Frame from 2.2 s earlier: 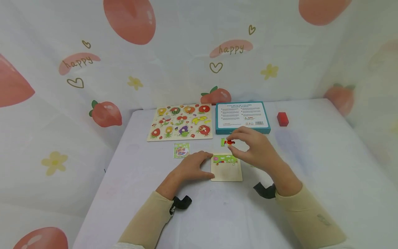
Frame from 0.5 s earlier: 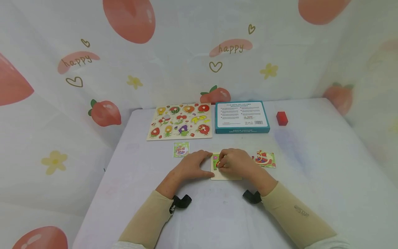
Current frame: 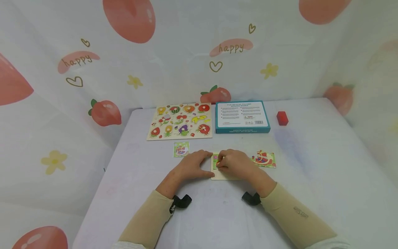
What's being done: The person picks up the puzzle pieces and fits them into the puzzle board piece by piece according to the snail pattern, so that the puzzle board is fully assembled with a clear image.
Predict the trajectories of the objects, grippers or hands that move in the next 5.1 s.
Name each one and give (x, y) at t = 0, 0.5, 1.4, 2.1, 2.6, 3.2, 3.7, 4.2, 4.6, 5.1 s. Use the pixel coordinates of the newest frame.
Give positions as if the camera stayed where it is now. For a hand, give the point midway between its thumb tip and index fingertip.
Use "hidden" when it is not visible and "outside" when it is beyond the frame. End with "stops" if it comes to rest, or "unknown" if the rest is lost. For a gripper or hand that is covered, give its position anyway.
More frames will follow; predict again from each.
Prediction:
right hand: (216, 170) (219, 172) (218, 174) (218, 168) (232, 151) (250, 137) (262, 137) (264, 146) (261, 155) (260, 157)

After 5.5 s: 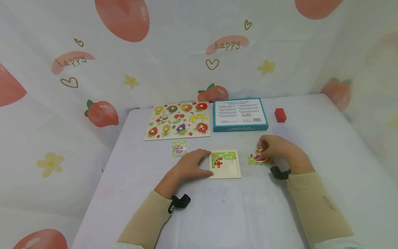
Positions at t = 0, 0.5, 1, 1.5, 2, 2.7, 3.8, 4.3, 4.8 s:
red snail-shell jigsaw piece: (260, 150) (261, 144) (265, 134) (256, 135) (244, 138) (228, 154) (224, 162) stops
right hand: (259, 154) (259, 143) (262, 130) (252, 126) (242, 130) (227, 146) (222, 161) (221, 165) (226, 157)

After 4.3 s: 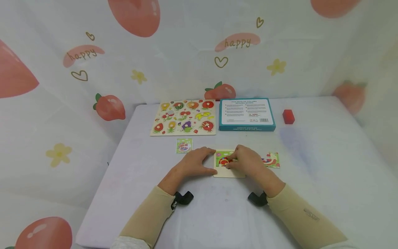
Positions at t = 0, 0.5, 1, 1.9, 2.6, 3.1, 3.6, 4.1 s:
pale green jigsaw edge piece with red tab: (274, 156) (274, 156) (274, 156) (274, 156) (273, 156) (274, 149) stops
red and purple striped jigsaw piece: (267, 162) (267, 162) (267, 162) (267, 162) (267, 162) (266, 155) stops
green and cream jigsaw corner piece: (275, 164) (275, 164) (275, 164) (275, 164) (275, 164) (276, 158) stops
right hand: (225, 165) (231, 156) (246, 147) (270, 153) (270, 158) (271, 149) (270, 145) (273, 152)

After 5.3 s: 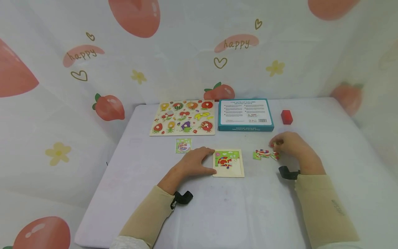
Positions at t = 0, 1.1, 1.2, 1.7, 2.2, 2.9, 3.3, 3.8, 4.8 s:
pale green jigsaw edge piece with red tab: (275, 147) (274, 126) (271, 127) (251, 135) (240, 149) (235, 160) stops
right hand: (272, 149) (269, 126) (265, 126) (246, 137) (234, 153) (229, 166) (230, 165) (231, 165) (244, 155)

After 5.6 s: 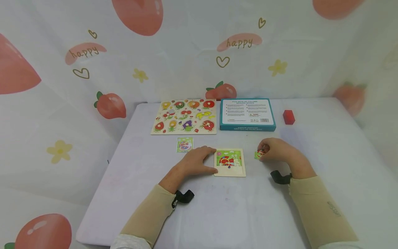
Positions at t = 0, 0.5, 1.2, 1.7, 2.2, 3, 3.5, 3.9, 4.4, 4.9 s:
green jigsaw corner piece: (258, 154) (256, 154) (251, 145) (246, 143) (237, 145) (228, 155) (221, 163) (221, 168) stops
right hand: (258, 157) (255, 156) (250, 148) (245, 145) (235, 147) (219, 156) (220, 164) (220, 169) (218, 171) (218, 172)

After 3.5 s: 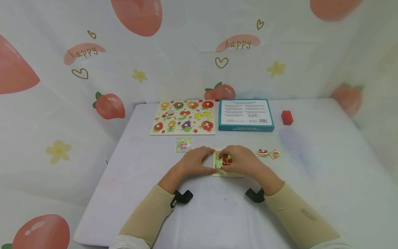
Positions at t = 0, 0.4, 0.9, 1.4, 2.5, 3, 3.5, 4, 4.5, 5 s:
right hand: (218, 165) (219, 169) (217, 171) (217, 172) (219, 173) (217, 172) (217, 170) (220, 164) (233, 152) (246, 148)

